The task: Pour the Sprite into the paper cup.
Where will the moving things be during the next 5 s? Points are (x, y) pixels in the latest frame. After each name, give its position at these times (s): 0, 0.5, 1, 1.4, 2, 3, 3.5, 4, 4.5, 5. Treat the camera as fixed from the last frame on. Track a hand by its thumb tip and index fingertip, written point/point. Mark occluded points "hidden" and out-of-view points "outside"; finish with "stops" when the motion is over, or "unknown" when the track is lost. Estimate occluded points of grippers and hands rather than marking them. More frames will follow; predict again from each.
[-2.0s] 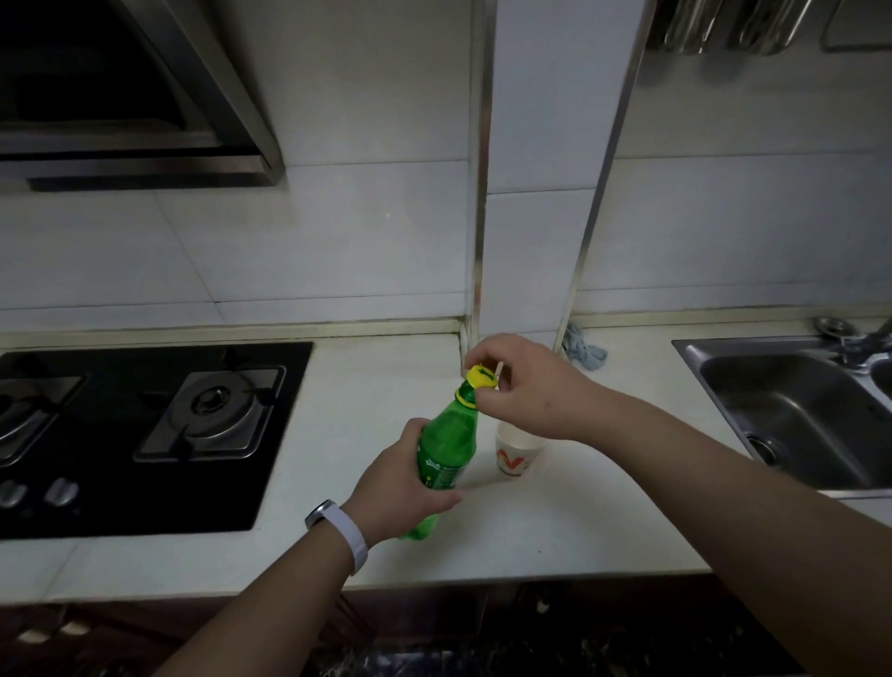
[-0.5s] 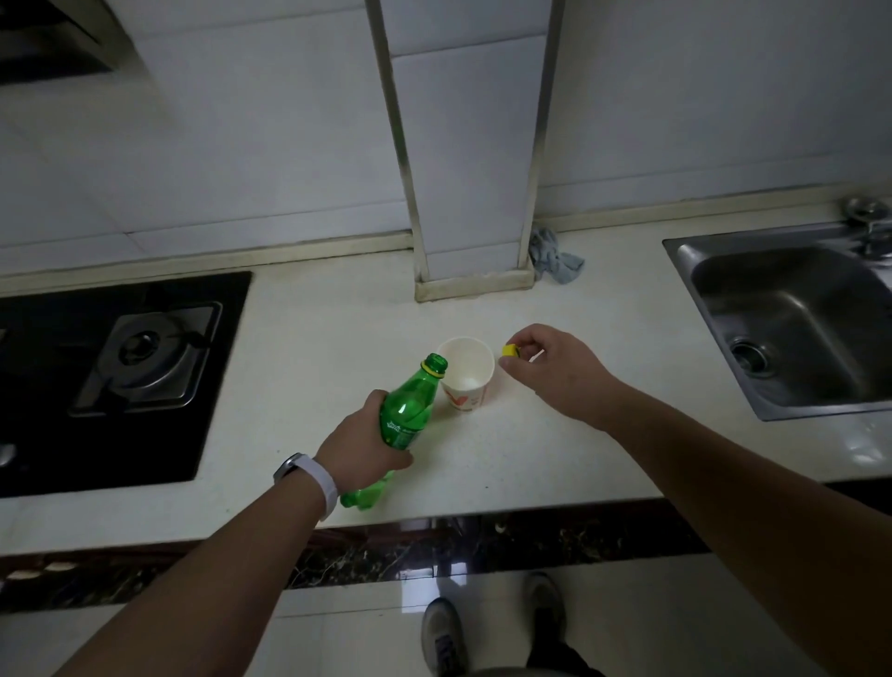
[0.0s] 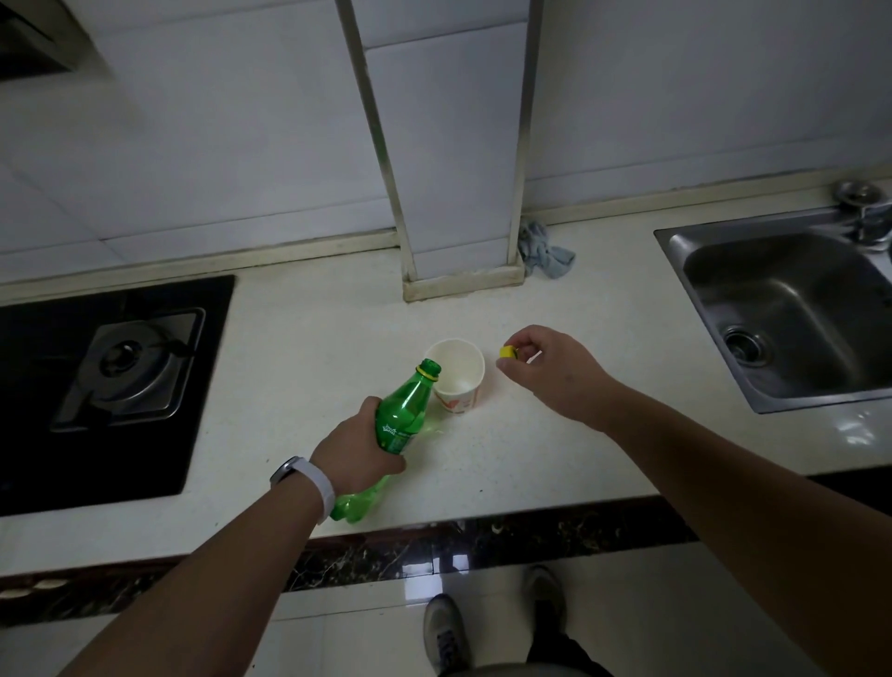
green Sprite bottle: (389, 437) (387, 435) (384, 431) (384, 433) (380, 436) (373, 441) (374, 436) (373, 436) stops
yellow bottle cap: (507, 352) (494, 350) stops
left hand: (405, 463)/(390, 418) (400, 460)/(389, 414) (397, 457)/(386, 413) (395, 459)/(385, 416) (392, 461)/(382, 417) (385, 467)/(375, 419) (387, 463)/(378, 416) (387, 463)/(377, 417) stops
right hand: (499, 357)/(506, 350) (487, 358)/(492, 347) (481, 357)/(486, 346) (480, 355)/(487, 342) (480, 355)/(486, 344) stops

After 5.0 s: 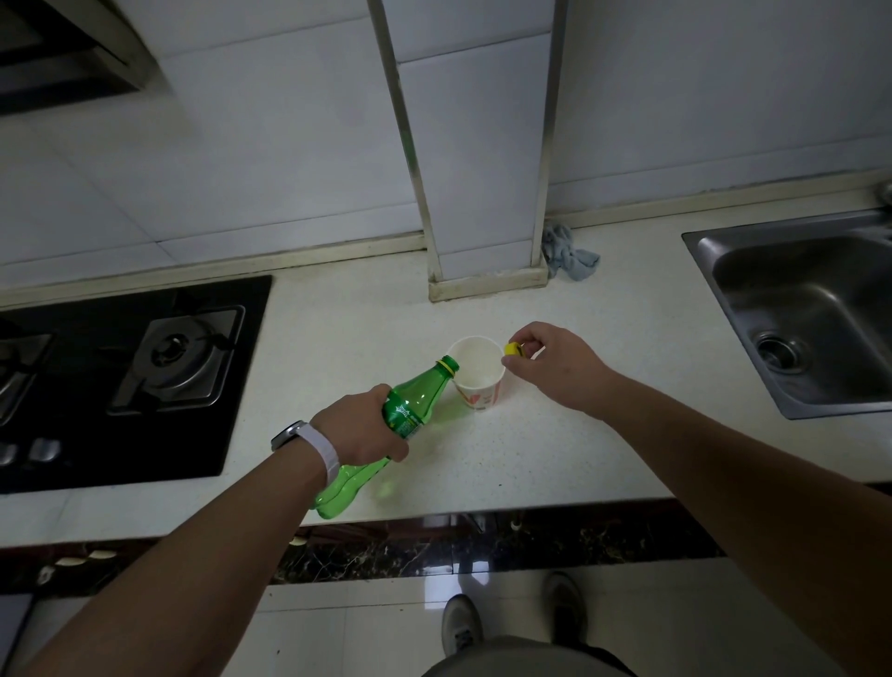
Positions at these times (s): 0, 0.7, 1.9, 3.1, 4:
green Sprite bottle: (392, 426) (390, 425) (391, 424) (390, 420) (400, 385)
yellow bottle cap: (511, 349) (509, 347) (512, 347) (506, 347) (494, 310)
left hand: (406, 452)/(395, 409) (405, 451)/(394, 408) (407, 451)/(395, 407) (406, 446)/(394, 400) (423, 412)/(404, 352)
right hand: (505, 354)/(510, 346) (501, 353)/(507, 343) (503, 352)/(510, 342) (498, 354)/(504, 344) (483, 318)/(489, 306)

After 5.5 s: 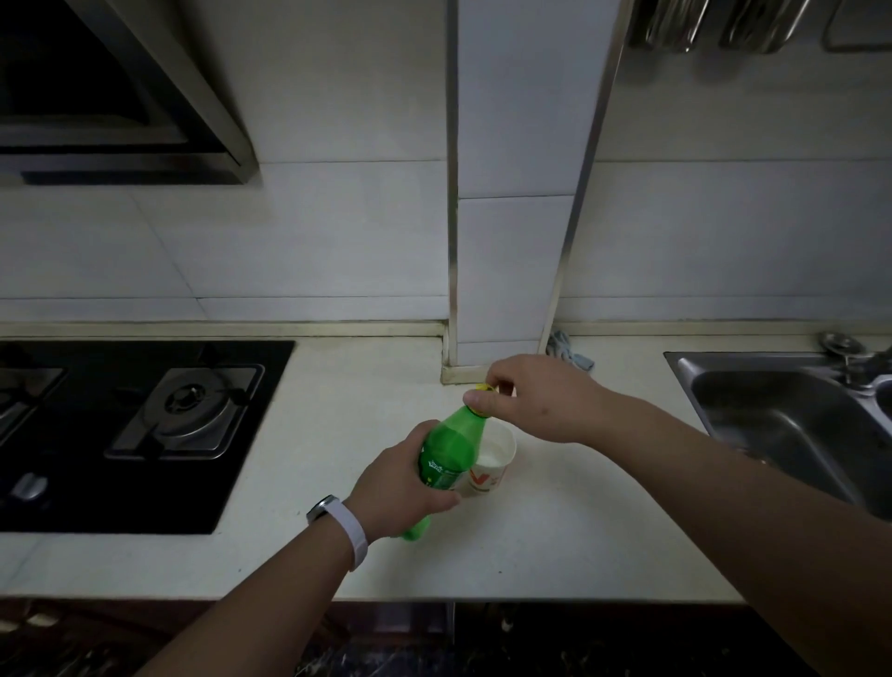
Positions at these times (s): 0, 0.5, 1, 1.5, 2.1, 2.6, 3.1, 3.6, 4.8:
green Sprite bottle: (443, 461) (444, 460) (440, 463) (445, 461) (449, 466) (448, 464) (447, 461) (442, 447) (459, 442)
yellow bottle cap: (485, 389) (485, 397) (482, 401) (486, 399) (494, 406) (493, 405) (494, 409) (486, 387) (505, 382)
left hand: (463, 497)/(449, 426) (463, 497)/(451, 429) (462, 499)/(447, 430) (465, 496)/(451, 427) (469, 500)/(455, 429) (465, 497)/(450, 426) (456, 483)/(445, 419) (460, 477)/(445, 409) (477, 471)/(459, 405)
right hand: (463, 396)/(493, 398) (476, 404)/(470, 387) (488, 416)/(463, 381) (475, 410)/(477, 386) (484, 415)/(479, 394) (493, 410)/(477, 391) (483, 396)/(511, 411) (485, 395)/(468, 369) (505, 389)/(495, 375)

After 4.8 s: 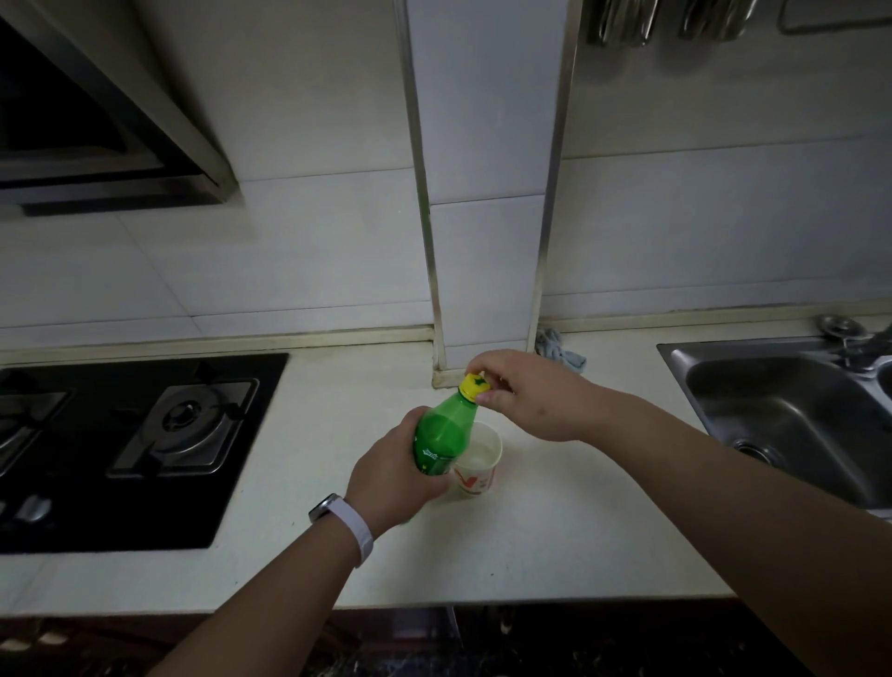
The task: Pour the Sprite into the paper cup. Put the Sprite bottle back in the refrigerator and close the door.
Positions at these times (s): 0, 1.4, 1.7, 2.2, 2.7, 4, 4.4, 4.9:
green Sprite bottle: (436, 447) (282, 450) (63, 537) outside outside hidden hidden hidden
yellow bottle cap: (474, 385) (221, 346) outside outside hidden hidden hidden hidden
left hand: (454, 475)/(435, 410) (334, 464)/(273, 421) (144, 538)/(54, 500) outside outside unknown
right hand: (474, 392)/(465, 378) (392, 443)/(365, 396) (229, 513)/(194, 458) outside outside unknown

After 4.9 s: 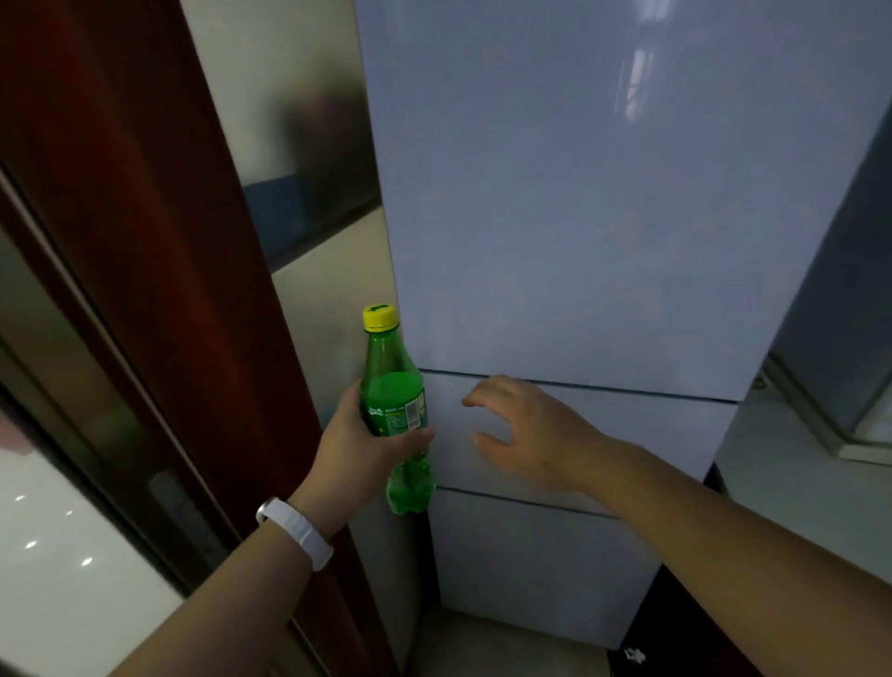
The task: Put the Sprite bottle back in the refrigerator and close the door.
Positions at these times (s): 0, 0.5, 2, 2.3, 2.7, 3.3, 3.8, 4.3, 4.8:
green Sprite bottle: (396, 413) (395, 393) (359, 390) (343, 391) (344, 405) (278, 465) (336, 529) (474, 601) (603, 670)
yellow bottle cap: (381, 317) (376, 315) (339, 321) (318, 319) (326, 315) (271, 355) (339, 396) (476, 430) (626, 444)
upper refrigerator door: (599, 181) (599, 181) (543, 176) (539, 177) (568, 193) (593, 202) (644, 220) (793, 229) outside
left hand: (431, 436)/(397, 387) (424, 408)/(395, 368) (390, 403)/(358, 365) (377, 408)/(342, 364) (376, 427)/(343, 376) (313, 493)/(281, 437) (372, 570)/(343, 502) (520, 676)/(489, 561) outside/(631, 611)
right hand: (471, 435)/(465, 399) (432, 352)/(423, 326) (395, 299)/(394, 285) (388, 312)/(387, 301) (386, 342)/(387, 333) (398, 411)/(390, 393) (458, 561)/(471, 517) outside outside

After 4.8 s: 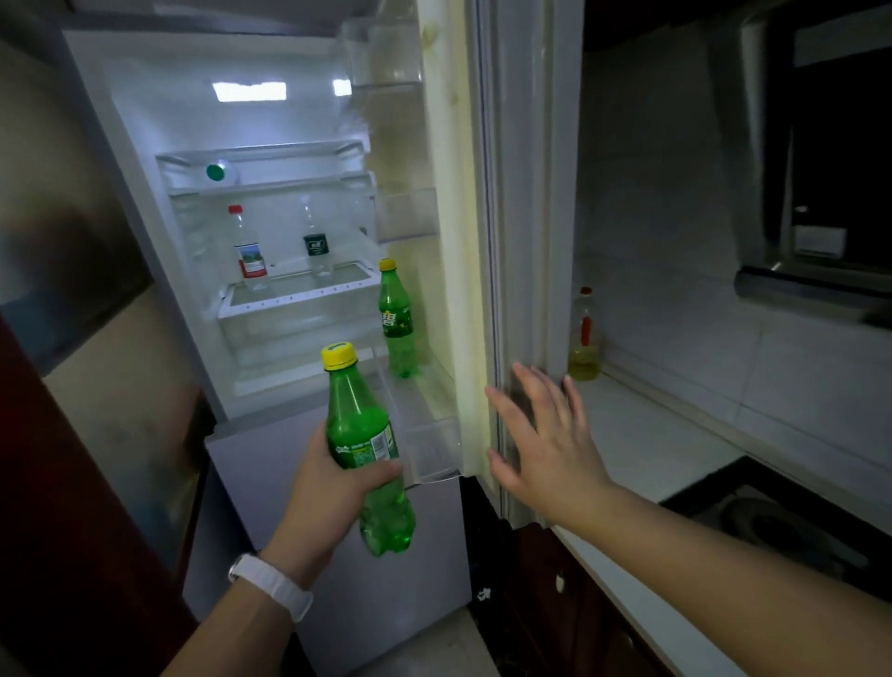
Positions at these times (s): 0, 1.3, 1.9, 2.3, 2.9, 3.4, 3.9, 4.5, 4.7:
green Sprite bottle: (365, 451) (386, 365) (403, 363) (407, 363) (429, 335) (472, 293) (481, 297) (476, 319) (473, 319)
yellow bottle cap: (339, 356) (383, 289) (400, 286) (403, 287) (424, 258) (461, 223) (479, 235) (477, 264) (473, 265)
upper refrigerator door: (460, 244) (452, 225) (484, 223) (496, 219) (503, 218) (501, 216) (494, 218) stops
left hand: (403, 471)/(373, 431) (408, 381)/(395, 347) (425, 379)/(411, 343) (428, 378)/(412, 341) (451, 348)/(438, 318) (494, 302)/(475, 275) (503, 304)/(484, 281) (497, 325)/(476, 308) (500, 325)/(468, 305)
right hand: (495, 456)/(496, 385) (512, 375)/(539, 328) (550, 363)/(580, 316) (565, 359)/(594, 309) (584, 356)/(605, 305) (590, 355)/(609, 302) (585, 359)/(607, 305) (578, 366)/(600, 312) (576, 366)/(597, 312)

